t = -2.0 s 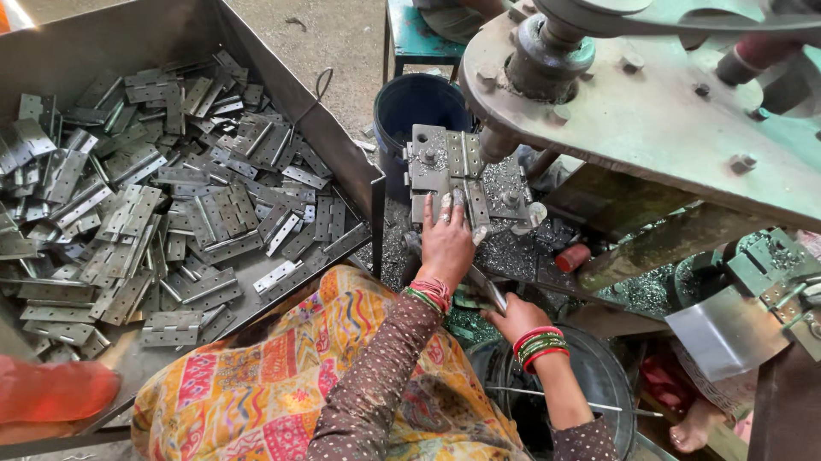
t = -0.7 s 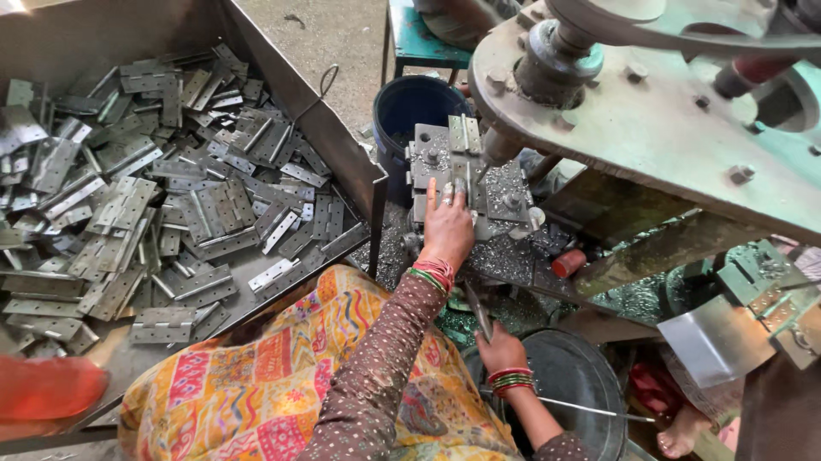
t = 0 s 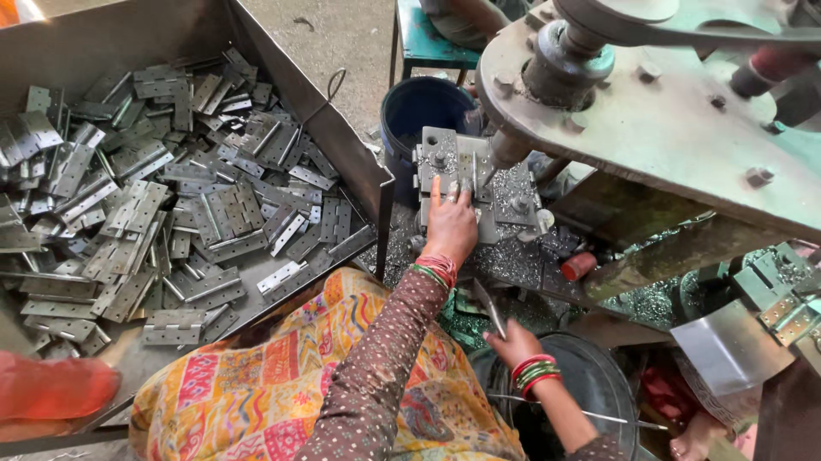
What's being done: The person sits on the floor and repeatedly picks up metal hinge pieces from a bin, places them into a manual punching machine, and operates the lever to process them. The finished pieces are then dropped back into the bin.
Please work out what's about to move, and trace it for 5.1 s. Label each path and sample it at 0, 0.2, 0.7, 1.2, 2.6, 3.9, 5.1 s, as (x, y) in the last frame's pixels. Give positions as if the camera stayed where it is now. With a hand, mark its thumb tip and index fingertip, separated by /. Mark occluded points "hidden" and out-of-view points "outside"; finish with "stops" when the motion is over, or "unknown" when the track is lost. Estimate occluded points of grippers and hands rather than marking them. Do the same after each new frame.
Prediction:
steel hinge: (473, 177) (474, 159) (472, 189) (492, 260) (475, 202) (472, 186) (472, 157)
left hand: (472, 211)/(466, 210) (474, 199)/(467, 198) (476, 226)/(465, 226) (496, 255)/(487, 243) (474, 225)/(469, 209) (477, 221)/(468, 215) (472, 233)/(467, 221)

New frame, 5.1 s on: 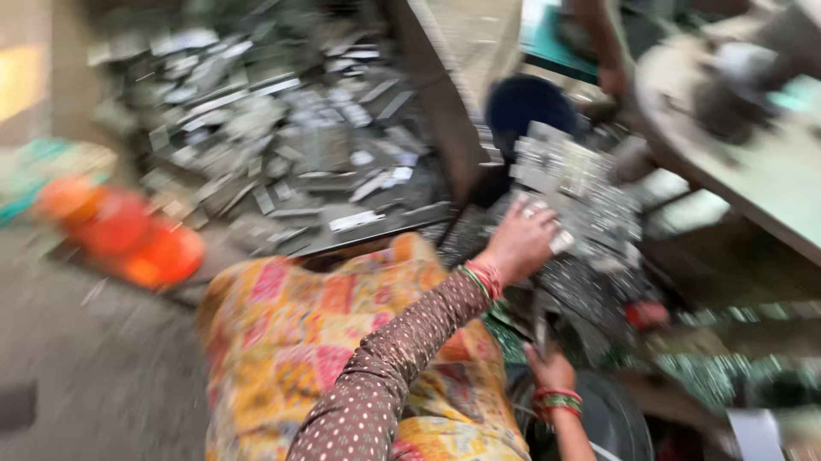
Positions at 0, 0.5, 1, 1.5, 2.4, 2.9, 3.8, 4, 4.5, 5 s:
metal machine lever handle: (540, 327) (563, 306) (557, 306) (544, 312) (533, 326) (536, 317) (541, 318) (541, 318) (546, 310) (550, 308)
steel hinge: (580, 170) (580, 170) (580, 170) (580, 170) (580, 170) (579, 152) hidden hidden hidden hidden
steel hinge: hidden (239, 230) (263, 222) (421, 213) (568, 207) (570, 196) (569, 191) (573, 176) (568, 182) (563, 250)
left hand: (554, 242)/(552, 229) (267, 223)/(230, 212) (291, 228)/(267, 211) (411, 231)/(424, 220) (552, 232)/(551, 217) (558, 220)/(555, 211) (559, 220)/(548, 217) (566, 210)/(554, 205) (556, 217)/(548, 215) (571, 260)/(579, 247)
right hand: (527, 345)/(538, 345) (551, 329)/(570, 340) (545, 326)/(566, 338) (533, 331)/(555, 337) (526, 342)/(541, 347) (529, 335)/(546, 347) (529, 339)/(551, 347) (529, 336)/(548, 346) (536, 331)/(556, 339) (537, 324)/(558, 334)

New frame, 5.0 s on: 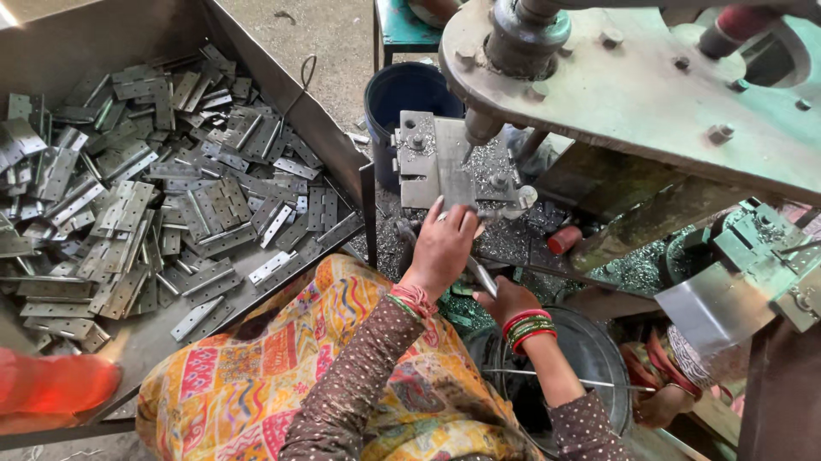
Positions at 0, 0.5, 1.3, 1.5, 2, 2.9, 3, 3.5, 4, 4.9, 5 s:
metal machine lever handle: (482, 275) (483, 275) (478, 294) (484, 272) (487, 282) (486, 287) (486, 280) (500, 269) (500, 269) (487, 276) (486, 278)
steel hinge: (467, 220) (446, 179) (459, 181) (460, 168) (461, 169) (459, 138) stops
steel hinge: (209, 282) (209, 282) (209, 282) (209, 282) (209, 282) (213, 280) (213, 280) (216, 279) (219, 282) (327, 217) (391, 194)
left hand: (471, 229)/(473, 214) (439, 201)/(432, 179) (459, 208)/(455, 195) (461, 196)/(456, 192) (461, 198)/(453, 194) (463, 200)/(457, 198) (446, 209)/(448, 197) (214, 284)/(197, 258) (226, 287)/(203, 263) (348, 241)/(326, 210) (401, 213)/(383, 183)
right hand: (476, 295)/(499, 296) (476, 296)/(499, 299) (470, 315)/(488, 313) (480, 300)/(503, 301) (484, 307)/(504, 303) (481, 311)/(499, 314) (482, 307)/(495, 303) (496, 292)/(516, 296) (496, 294)/(515, 297) (483, 298)/(506, 299) (483, 299)/(505, 299)

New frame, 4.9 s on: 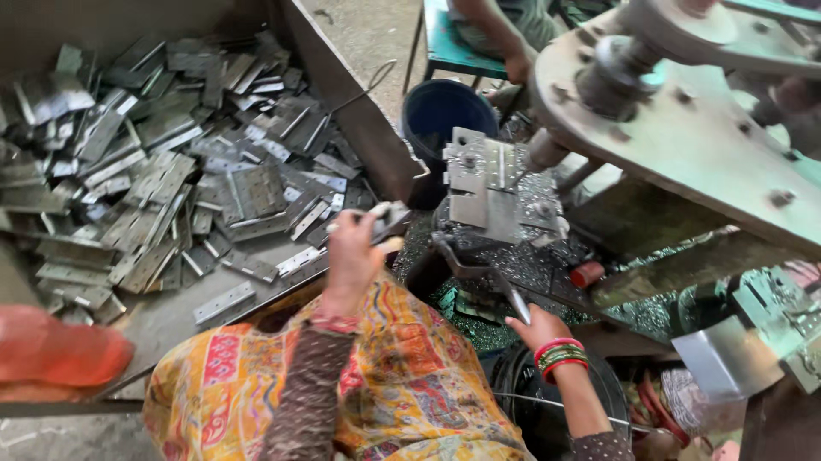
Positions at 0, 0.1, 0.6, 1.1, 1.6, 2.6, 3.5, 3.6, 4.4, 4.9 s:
metal machine lever handle: (513, 298) (513, 300) (518, 295) (503, 306) (500, 321) (505, 307) (509, 307) (514, 297) stops
steel hinge: (500, 165) (500, 165) (500, 165) (500, 165) (505, 163) (503, 142) hidden hidden hidden hidden
steel hinge: (385, 222) (452, 208) (514, 206) (511, 198) (509, 207) (508, 179) (507, 174) (507, 192) (484, 200) (503, 208)
left hand: (396, 247)/(380, 214) (454, 227)/(441, 195) (506, 239)/(502, 227) (513, 222)/(502, 207) (506, 232)/(500, 223) (501, 209)/(494, 203) (507, 207)/(495, 206) (508, 230)/(497, 226) (504, 224)/(510, 207) (507, 231)/(502, 210)
right hand: (508, 320)/(529, 324) (508, 321)/(529, 324) (512, 318)/(535, 316) (500, 329)/(514, 330) (493, 335)/(506, 338) (501, 328)/(520, 328) (504, 326)/(522, 331) (513, 316)/(528, 319) (515, 308)/(529, 307) (513, 312)/(528, 310)

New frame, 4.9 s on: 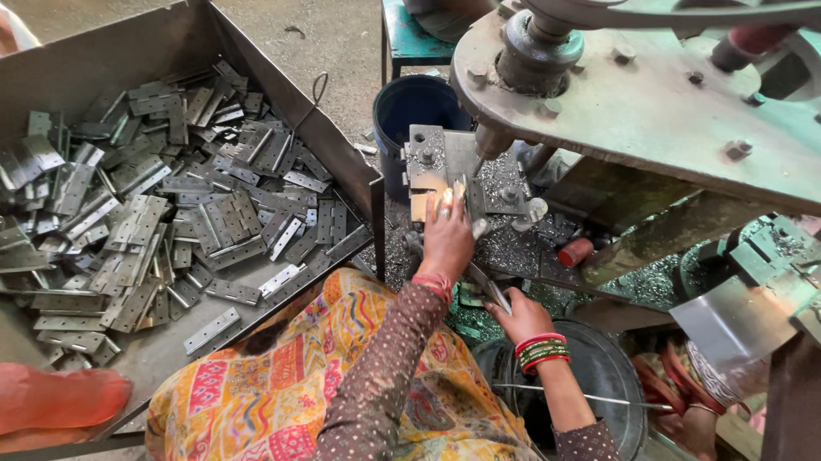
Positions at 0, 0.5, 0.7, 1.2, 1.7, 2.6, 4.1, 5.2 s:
metal machine lever handle: (493, 291) (484, 303) (492, 286) (492, 290) (487, 299) (510, 279) (505, 281) (504, 285)
steel hinge: (463, 200) (463, 192) (466, 180) (466, 178) (462, 172) (471, 152) stops
steel hinge: (212, 330) (212, 330) (212, 330) (212, 330) (212, 330) (212, 330) (232, 306) (323, 250)
left hand: (468, 223)/(461, 203) (463, 219)/(458, 204) (468, 207)/(463, 194) (466, 213)/(460, 202) (462, 207)/(457, 200) (256, 290)/(258, 285) (228, 292)/(213, 272) (318, 235)/(302, 225)
right hand: (489, 304)/(506, 299) (480, 325)/(497, 326) (489, 314)/(509, 311) (489, 317)/(509, 312) (483, 320)/(503, 321) (506, 301)/(530, 309) (499, 305)/(520, 303) (500, 306)/(522, 305)

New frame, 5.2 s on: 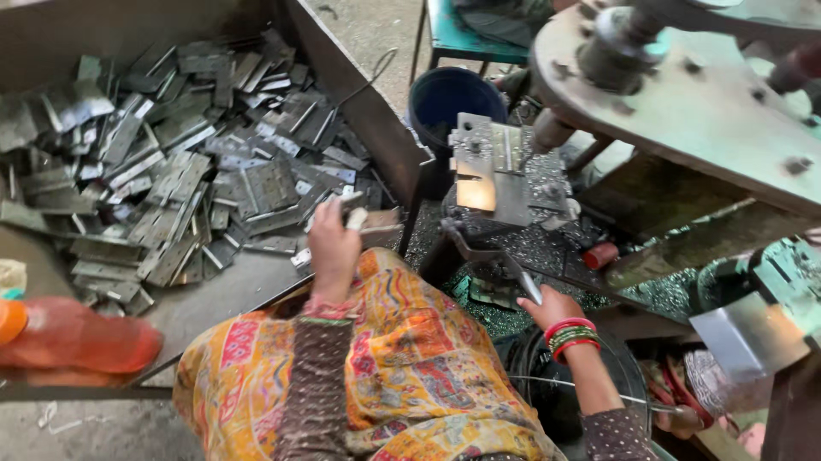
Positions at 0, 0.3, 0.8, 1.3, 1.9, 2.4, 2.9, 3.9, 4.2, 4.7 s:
metal machine lever handle: (526, 282) (525, 283) (525, 283) (521, 281) (518, 279) (519, 286) (513, 297) (525, 282) stops
steel hinge: (507, 149) (507, 149) (507, 149) (507, 149) (503, 130) (504, 129) hidden hidden hidden hidden
steel hinge: (369, 225) (493, 187) (520, 197) (514, 182) (512, 171) (513, 168) (511, 166) (534, 223) (519, 197) (498, 185)
left hand: (360, 212)/(345, 200) (476, 196)/(470, 179) (528, 227)/(509, 197) (522, 207)/(504, 187) (507, 202)/(499, 202) (508, 197)/(500, 194) (506, 199)/(495, 200) (521, 242)/(522, 229) (511, 208)/(498, 196) (496, 198)/(487, 177)
right hand: (520, 301)/(541, 303) (519, 301)/(539, 304) (519, 303)/(542, 301) (519, 302)/(541, 301) (515, 307)/(535, 307) (513, 311)/(533, 311) (507, 315)/(527, 317) (517, 296)/(537, 299) stops

